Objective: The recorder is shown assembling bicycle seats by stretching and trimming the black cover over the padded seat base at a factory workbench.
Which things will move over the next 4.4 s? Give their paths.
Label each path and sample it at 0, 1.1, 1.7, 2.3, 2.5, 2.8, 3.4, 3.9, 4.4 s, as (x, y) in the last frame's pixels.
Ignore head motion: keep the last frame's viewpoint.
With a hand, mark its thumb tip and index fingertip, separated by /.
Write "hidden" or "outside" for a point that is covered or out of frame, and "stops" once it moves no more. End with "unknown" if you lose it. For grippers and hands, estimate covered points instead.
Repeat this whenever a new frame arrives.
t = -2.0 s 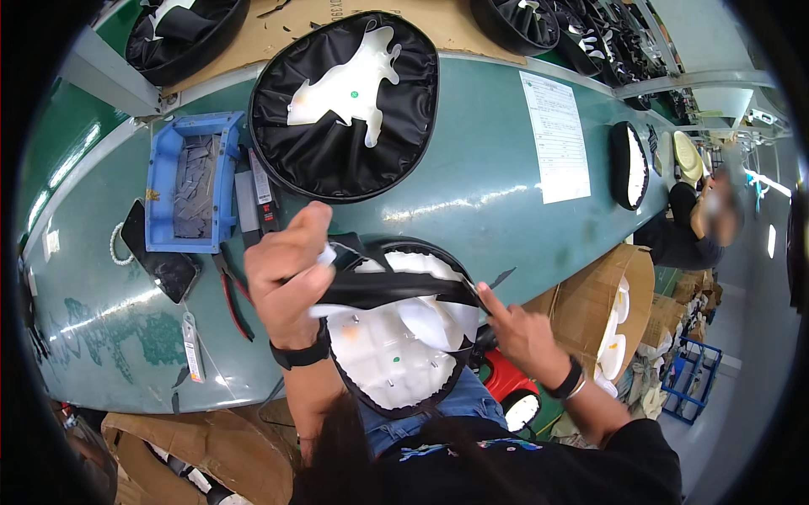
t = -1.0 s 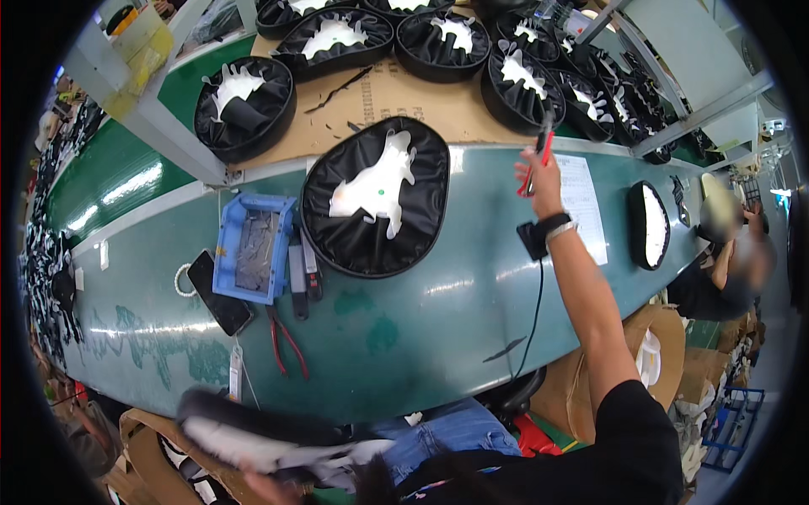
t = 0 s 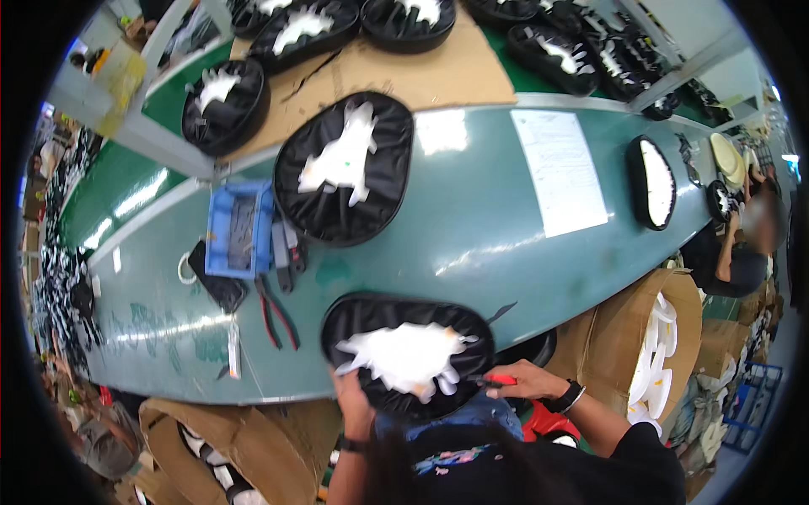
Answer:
red utility knife: (496, 379) (616, 112) (613, 112) (632, 167) (643, 229) (576, 399) (408, 471) (484, 459) (637, 181)
black bicycle seat with white base: (407, 353) (306, 134) stops
black bicycle seat with white base: hidden (548, 66) (548, 66) (542, 118) (484, 88) (573, 178) (538, 396) hidden hidden
black bicycle seat with white base: hidden (509, 2) (538, 7) (561, 71) (553, 111) (602, 262) (535, 446) hidden hidden
black bicycle seat with white base: hidden (612, 75) (609, 69) (622, 114) (624, 162) (598, 344) (453, 466) hidden hidden
left hand: (348, 362)/(341, 347) (493, 9)/(470, 23) (519, 28)/(508, 36) (521, 90)/(505, 90) (491, 130)/(480, 125) (532, 235)/(528, 209) (514, 435)/(514, 406) (539, 406)/(531, 401) (546, 137)/(539, 143)
right hand: (491, 388)/(487, 377) (622, 93)/(617, 107) (613, 98)/(620, 107) (627, 153)/(638, 164) (638, 217)/(643, 216) (581, 387)/(580, 385) (421, 475)/(416, 472) (498, 460)/(492, 453) (624, 182)/(623, 180)

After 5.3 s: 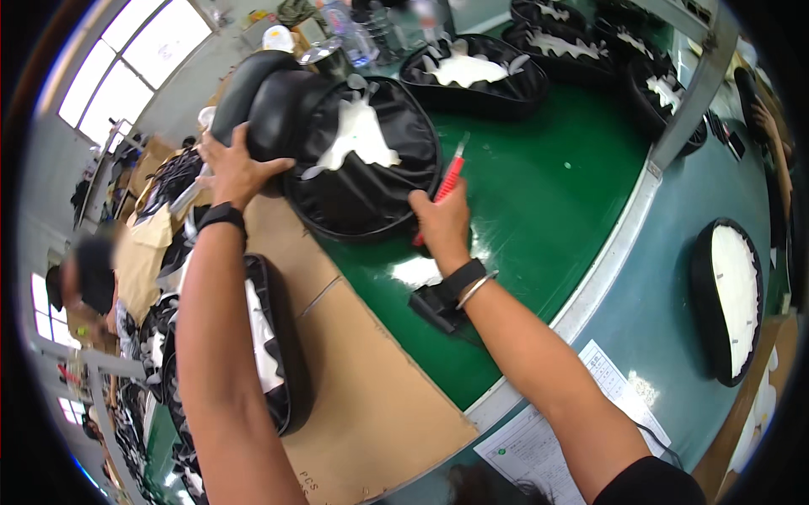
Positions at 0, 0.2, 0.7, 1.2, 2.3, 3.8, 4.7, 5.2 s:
red utility knife: (446, 187) (441, 193) (594, 403) hidden (674, 468) (548, 139) (631, 87) (502, 169)
black bicycle seat with white base: (363, 158) (357, 167) (489, 428) hidden hidden hidden hidden hidden
black bicycle seat with white base: (562, 50) (562, 50) (562, 50) (562, 50) (562, 50) (525, 81) (472, 232) (491, 236)
black bicycle seat with white base: (666, 98) (666, 98) (666, 98) (666, 98) (666, 98) (666, 98) (661, 98) (516, 126)
left hand: (286, 166)/(242, 123) (280, 180)/(242, 157) outside unknown
right hand: (416, 187)/(444, 178) (418, 192)/(443, 180) (576, 417)/(584, 390) unknown

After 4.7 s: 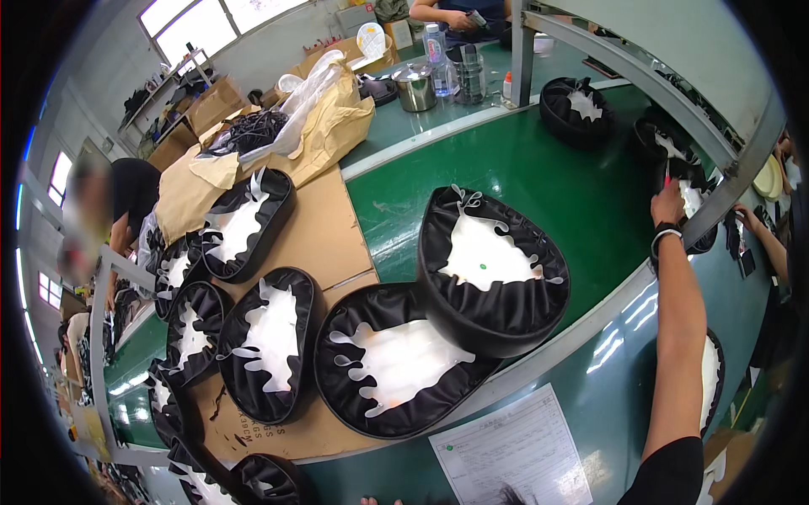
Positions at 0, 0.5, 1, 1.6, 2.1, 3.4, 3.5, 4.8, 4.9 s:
red utility knife: (666, 184) (527, 226) (514, 268) outside hidden outside outside outside outside
black bicycle seat with white base: (206, 482) (206, 482) (206, 482) (206, 482) (206, 482) outside outside outside outside
black bicycle seat with white base: (404, 360) (404, 360) (384, 416) outside hidden hidden hidden hidden hidden
black bicycle seat with white base: (490, 268) (505, 276) (500, 277) outside outside hidden hidden hidden hidden
black bicycle seat with white base: (686, 202) (543, 201) (532, 225) outside hidden hidden hidden hidden hidden
left hand: outside/(393, 495) outside/(408, 492) (374, 423)/(361, 400) outside outside outside outside outside outside
right hand: (666, 192)/(675, 185) (527, 242)/(527, 207) (499, 289)/(498, 265) outside unknown

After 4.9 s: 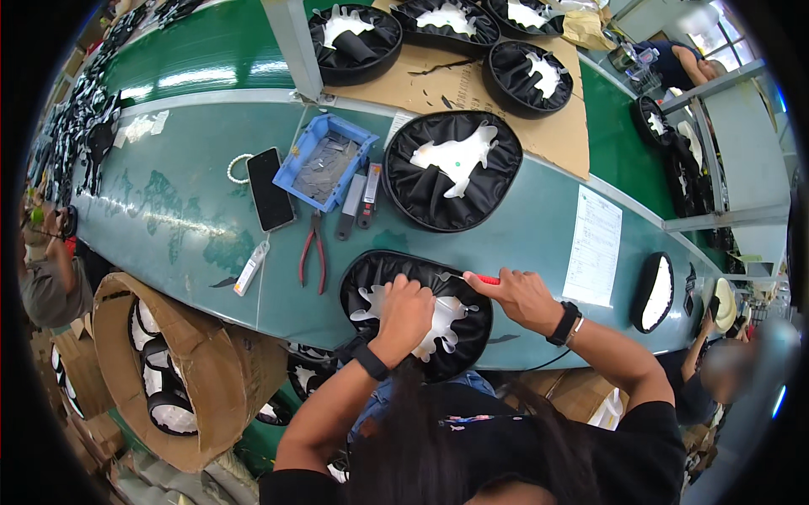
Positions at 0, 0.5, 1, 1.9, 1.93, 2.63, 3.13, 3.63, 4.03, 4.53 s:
red utility knife: (484, 279) (481, 275) (499, 291) (489, 321) (485, 326) (447, 376) (520, 322) (497, 299) (482, 312) (487, 379)
black bicycle seat with white base: (416, 316) (419, 313) (418, 314) (412, 305) (411, 305) (412, 296) (436, 315) (437, 347) (442, 352) (499, 359)
left hand: (432, 299)/(423, 303) (446, 292)/(443, 271) (442, 295)/(431, 292) (480, 303)/(466, 297) (485, 302)/(469, 297) (494, 283)/(480, 286) (391, 301)/(378, 300) (454, 315)/(441, 308) (445, 314)/(426, 322) (294, 399)/(300, 369)
right hand: (497, 288)/(466, 277) (493, 286)/(470, 266) (507, 302)/(479, 286) (484, 341)/(494, 310) (482, 345)/(493, 315) (436, 389)/(460, 370) (497, 324)/(540, 313) (494, 310)/(513, 279) (493, 325)/(477, 302) (484, 393)/(493, 367)

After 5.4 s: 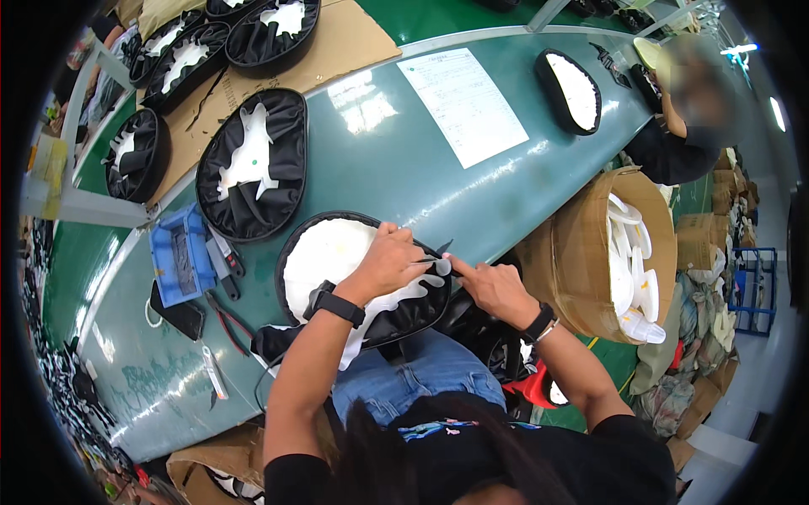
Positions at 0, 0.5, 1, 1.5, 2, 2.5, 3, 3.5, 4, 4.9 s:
red utility knife: (453, 266) (441, 275) (445, 278) (438, 238) (426, 295) (423, 262) (394, 231) (331, 246) (366, 265) (345, 302)
black bicycle seat with white base: (364, 280) (348, 271) (349, 273) (385, 302) (342, 282) (377, 303) (349, 303) (343, 315) (343, 303) (301, 357)
black and white cover offcut: (354, 326) (365, 315) (371, 298) (381, 277) (325, 281) (348, 273) (353, 356) (361, 328) (356, 295) hidden
left hand: (428, 269)/(414, 268) (424, 255)/(409, 260) (414, 266)/(397, 269) (360, 258)/(350, 271) (236, 246)/(247, 275) (290, 289)/(295, 298) (339, 380)/(335, 365) (356, 362)/(345, 350) (362, 289)/(353, 292) (313, 401)/(312, 395)
right hand: (461, 282)/(450, 254) (452, 297)/(445, 262) (447, 303)/(444, 268) (457, 249)/(432, 227) (432, 319)/(434, 280) (435, 279)/(421, 247) (388, 253)/(394, 209) (346, 264)/(318, 238) (400, 274)/(365, 257) (336, 328)/(327, 308)

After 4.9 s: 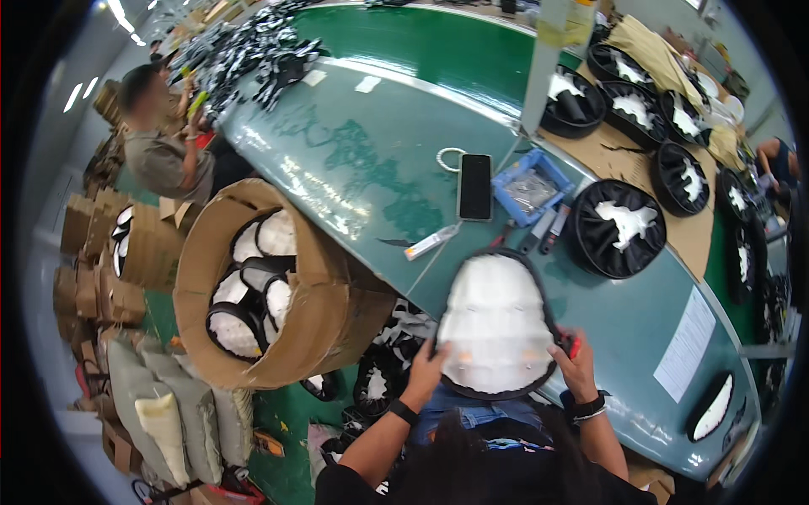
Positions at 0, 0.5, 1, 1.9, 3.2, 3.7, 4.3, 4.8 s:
red utility knife: (573, 346) (634, 345) (720, 291) (676, 346) (602, 362) (600, 365) (594, 376) (586, 391)
black bicycle seat with white base: hidden (741, 253) (741, 253) (637, 332) (550, 362) (545, 357) (547, 350) (551, 342)
left hand: (447, 346)/(438, 340) (406, 297)/(413, 292) (566, 321)/(560, 319) (614, 325)/(611, 290) (574, 338)/(565, 333) (572, 358)/(575, 351) (570, 373)/(563, 360) (589, 349)/(585, 344)
right hand: (549, 348)/(556, 333) (623, 348)/(633, 344) (723, 277)/(724, 282) (665, 353)/(663, 356) (599, 381)/(600, 349) (601, 390)/(604, 360) (595, 403)/(600, 373) (579, 405)/(596, 384)

